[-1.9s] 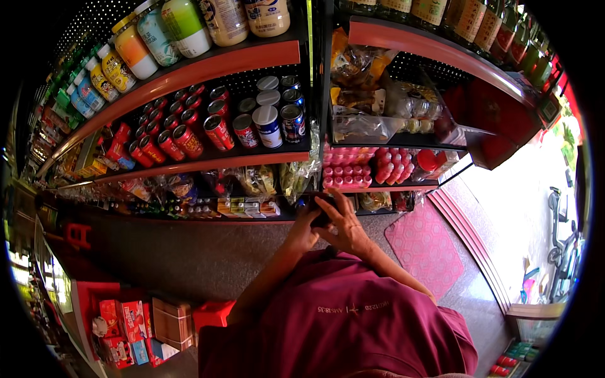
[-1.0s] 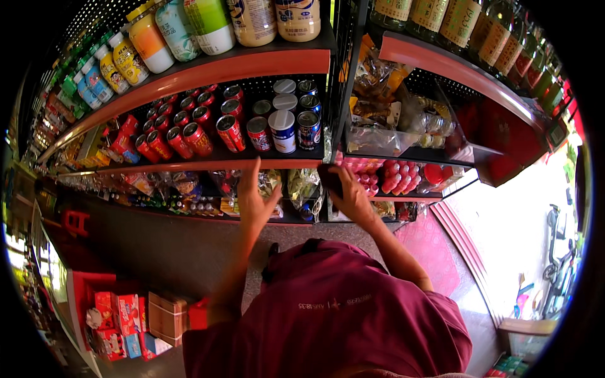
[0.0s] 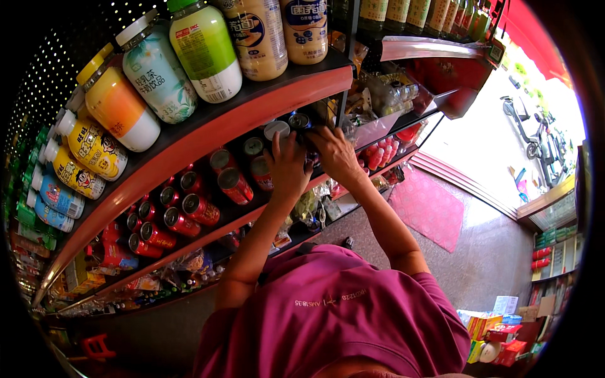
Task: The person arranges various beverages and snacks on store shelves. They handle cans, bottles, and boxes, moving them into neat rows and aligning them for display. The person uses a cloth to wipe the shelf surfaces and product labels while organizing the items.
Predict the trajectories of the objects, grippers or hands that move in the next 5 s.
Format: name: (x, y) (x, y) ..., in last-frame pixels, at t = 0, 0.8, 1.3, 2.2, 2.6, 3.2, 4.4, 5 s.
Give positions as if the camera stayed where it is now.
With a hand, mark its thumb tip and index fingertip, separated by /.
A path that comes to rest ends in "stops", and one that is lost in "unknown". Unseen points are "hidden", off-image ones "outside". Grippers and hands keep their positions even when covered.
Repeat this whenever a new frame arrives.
dark brown cloth: (310, 142) (316, 136) (321, 132) (321, 171) (374, 218) (326, 217) (210, 231) (264, 171)
left hand: (307, 163)/(303, 143) (311, 156)/(304, 145) (307, 160)/(302, 143) outside outside/(412, 375) unknown
right hand: (324, 150)/(311, 132) (293, 112)/(287, 103) (330, 146)/(319, 121) (323, 186)/(317, 170) (373, 215)/(373, 202) (328, 195)/(323, 196) (235, 276)/(236, 257) (308, 267)/(308, 259)

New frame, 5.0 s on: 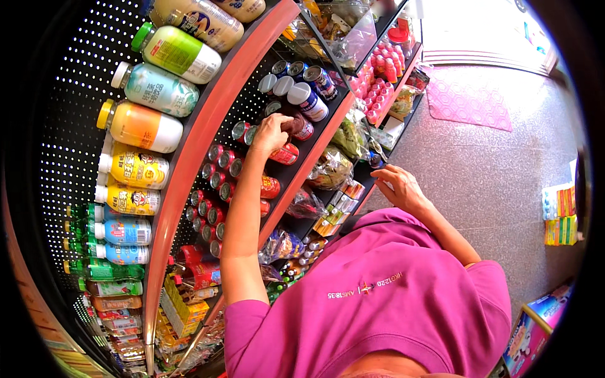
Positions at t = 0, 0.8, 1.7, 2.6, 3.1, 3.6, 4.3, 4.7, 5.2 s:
dark brown cloth: (294, 125) (261, 123) hidden (307, 185) (265, 156) (278, 206) (314, 147) (362, 145) (312, 236)
left hand: (283, 131)/(290, 118) (249, 135)/(259, 121) (231, 141)/(235, 130) (310, 195)/(300, 172) (328, 207)/(310, 189) (294, 215)/(292, 204) (293, 232)/(292, 221) (285, 249)/(286, 239) (297, 227)/(301, 217)
right hand: (378, 184)/(374, 177) (375, 179)/(372, 173) (365, 182)/(362, 176) (326, 200)/(319, 170) (282, 167)/(258, 155) (299, 213)/(276, 203) (328, 157)/(309, 149) (363, 132)/(360, 130) (312, 246)/(303, 221)

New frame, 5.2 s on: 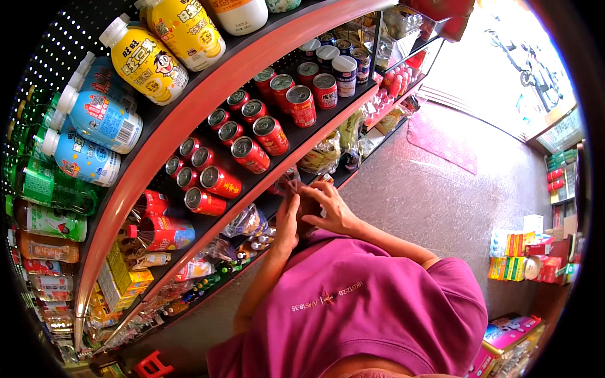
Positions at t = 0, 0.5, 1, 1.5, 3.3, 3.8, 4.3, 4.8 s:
dark brown cloth: (307, 208) (311, 134) (292, 161) (232, 214) hidden hidden hidden hidden
left hand: (293, 195)/(294, 186) (318, 139)/(314, 138) (289, 175)/(284, 159) (240, 228)/(225, 215) (282, 139)/(266, 120) (282, 138)/(264, 120) (284, 138)/(264, 121) (280, 135)/(228, 118)
right hand: (307, 218)/(305, 188) (351, 187)/(345, 179) (344, 190)/(337, 186) (327, 204)/(322, 199) (260, 91)/(254, 79) (252, 95)/(245, 86) (249, 99)/(243, 90) (246, 92)/(241, 83)

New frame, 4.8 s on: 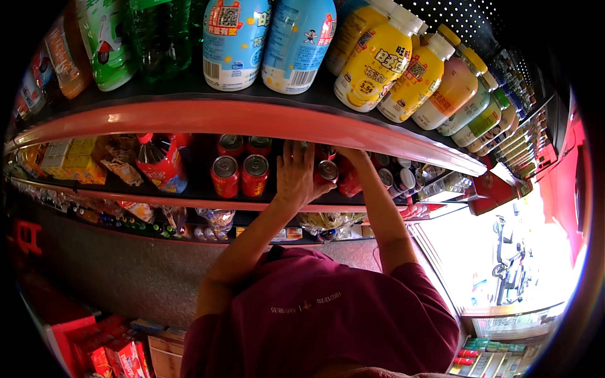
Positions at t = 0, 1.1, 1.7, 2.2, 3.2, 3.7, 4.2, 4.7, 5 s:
dark brown cloth: hidden hidden (303, 175) (343, 185) (327, 202) (320, 201) (252, 165) (228, 168) (260, 142)
left hand: (329, 186)/(312, 137) (331, 184)/(310, 141) (309, 196)/(282, 166) (304, 192)/(282, 165) (306, 193)/(282, 166) (257, 200)/(229, 174) (250, 188)/(222, 147) stops
right hand: (328, 128)/(331, 117) (311, 132)/(310, 122) (314, 191)/(302, 181) (344, 196)/(347, 175) (329, 198)/(340, 189) (323, 200)/(331, 185) (253, 176)/(251, 154) (234, 181)/(226, 163) (262, 156)/(258, 136)

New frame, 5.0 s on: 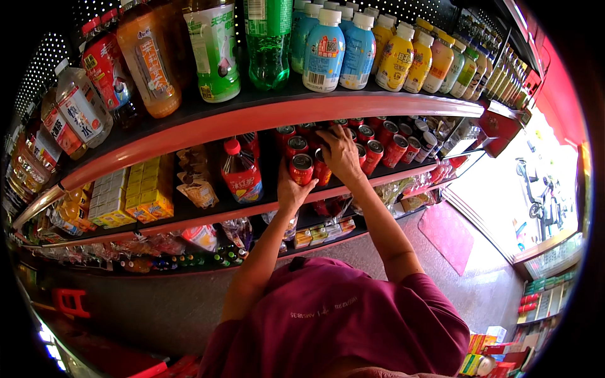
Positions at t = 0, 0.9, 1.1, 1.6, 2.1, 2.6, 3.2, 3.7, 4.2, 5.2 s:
dark brown cloth: (320, 138) hidden hidden hidden (332, 141) (339, 207) (333, 197) (401, 176) (439, 187) (283, 193)
left hand: (316, 180)/(284, 156) (318, 183)/(288, 158) (316, 183)/(287, 158) (318, 180)/(286, 157) (317, 182)/(280, 156) (326, 211)/(333, 209) (323, 216)/(321, 211) (331, 214)/(328, 210) (311, 233)/(311, 230) (236, 244)/(236, 236)
right hand: (324, 149)/(317, 133) (315, 131)/(312, 126) (313, 130)/(313, 127) (310, 116)/(310, 111) (355, 126)/(351, 118) (352, 209)/(350, 204) (337, 203)/(332, 188) (404, 184)/(399, 172) (439, 181)/(439, 177) (283, 201)/(284, 185)

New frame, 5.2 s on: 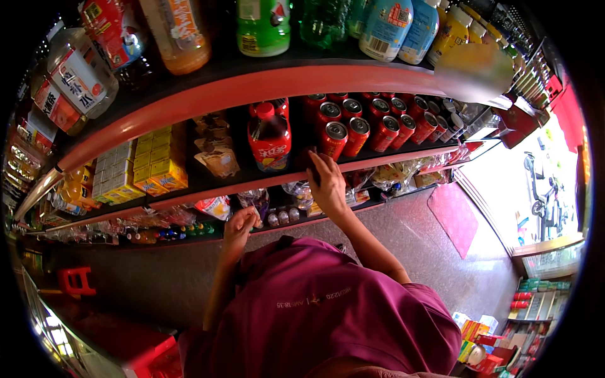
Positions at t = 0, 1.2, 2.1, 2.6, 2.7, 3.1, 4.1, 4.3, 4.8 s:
dark brown cloth: (311, 163) (306, 124) (252, 144) (284, 194) (284, 200) (282, 198) (201, 189) (200, 185) (175, 187)
large iced tea bottle with red label and cap: (269, 139) (268, 134) (282, 126) (274, 138) stops
left hand: (257, 216)/(256, 208) (285, 156)/(251, 127) (286, 159)/(273, 141) (279, 192)/(277, 180) (278, 192)/(281, 186) (269, 199)/(278, 194) (216, 232)/(215, 222) (189, 232)/(188, 222) (138, 210)/(137, 202)
right hand: (311, 172)/(312, 154) (309, 127)/(313, 113) (266, 166)/(253, 151) (291, 194)/(287, 188) (284, 200)/(283, 193) (279, 205)/(278, 186) (208, 196)/(201, 178) (205, 189)/(200, 172) (183, 188)/(185, 174)

